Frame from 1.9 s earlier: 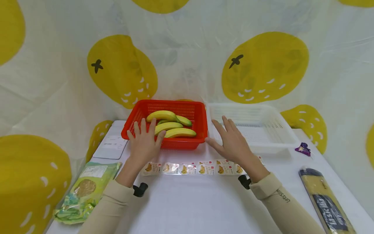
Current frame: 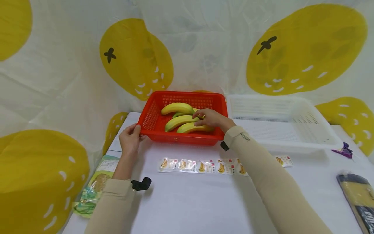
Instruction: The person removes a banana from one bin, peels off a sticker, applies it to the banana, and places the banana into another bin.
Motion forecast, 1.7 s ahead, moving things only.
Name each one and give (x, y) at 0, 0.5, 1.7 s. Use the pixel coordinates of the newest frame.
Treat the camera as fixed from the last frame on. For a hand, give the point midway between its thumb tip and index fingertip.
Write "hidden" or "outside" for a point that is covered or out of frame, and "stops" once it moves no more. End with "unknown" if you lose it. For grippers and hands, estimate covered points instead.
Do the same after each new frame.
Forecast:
yellow banana with green tips: (195, 127) (194, 128) (192, 113)
right hand: (197, 122) (198, 126) (201, 112)

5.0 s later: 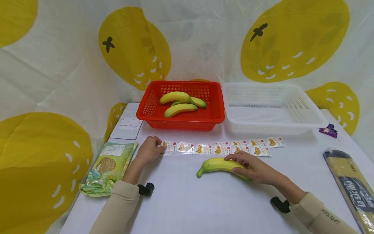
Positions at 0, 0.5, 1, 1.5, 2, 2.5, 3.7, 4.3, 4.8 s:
strip of banana stickers: (213, 150) (215, 147) (210, 146) (210, 146) (210, 147) (206, 146) (202, 150) stops
white sticker with banana picture: (168, 147) (171, 139) (174, 135) (177, 134) (177, 135) (177, 137) (177, 141) (177, 140) (181, 140)
left hand: (166, 147) (169, 138) (171, 133) (175, 133) (176, 134) (172, 129) (174, 137) (171, 138) (170, 139)
right hand: (233, 166) (234, 164) (218, 138) (182, 129) (180, 132) (182, 134) (181, 138) (182, 137) (184, 136)

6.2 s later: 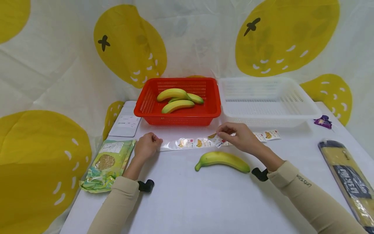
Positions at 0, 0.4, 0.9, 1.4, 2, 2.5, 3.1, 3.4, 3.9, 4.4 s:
white sticker with banana picture: (217, 139) (219, 140) (222, 143) (222, 146) (223, 140) (228, 143) (226, 149) (223, 153) stops
left hand: (162, 142) (170, 137) (215, 138) (220, 143) (218, 138) (224, 142) (220, 150) (218, 155) (218, 156) (219, 150)
right hand: (221, 135) (224, 136) (226, 140) (226, 142) (238, 147) (242, 151) (239, 156) (238, 160) (238, 161) (237, 157)

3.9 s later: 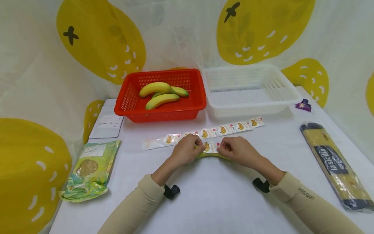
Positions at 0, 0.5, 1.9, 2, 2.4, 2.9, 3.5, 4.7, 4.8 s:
yellow banana with green tips: (212, 153) (212, 153) (211, 151) (210, 151) (211, 151) (214, 151) (213, 150) (231, 119) (236, 107)
white sticker with banana picture: (212, 147) (211, 148) (211, 148) (211, 148) (211, 148) (211, 149) (210, 149) (225, 119) (229, 108)
left hand: (206, 149) (207, 144) (211, 149) (211, 149) (212, 149) (211, 150) (210, 149) (224, 120) (229, 109)
right hand: (226, 152) (225, 149) (219, 150) (219, 150) (219, 149) (272, 94) (305, 95) stops

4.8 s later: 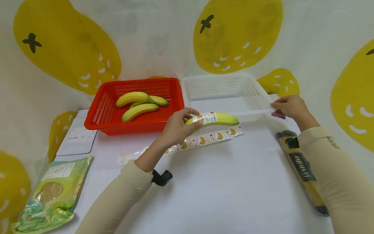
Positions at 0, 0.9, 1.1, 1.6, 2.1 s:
yellow banana with green tips: (210, 118) (230, 108) (232, 111) (230, 112) hidden
white sticker with banana picture: (206, 118) (230, 105) (233, 108) (231, 110) hidden
left hand: (205, 119) (231, 104) (233, 107) (232, 110) unknown

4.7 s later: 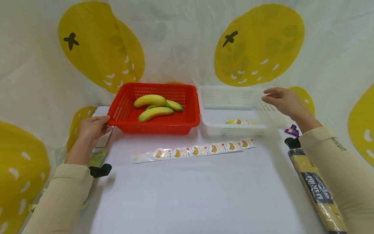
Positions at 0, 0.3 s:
right hand: (267, 94) (215, 83)

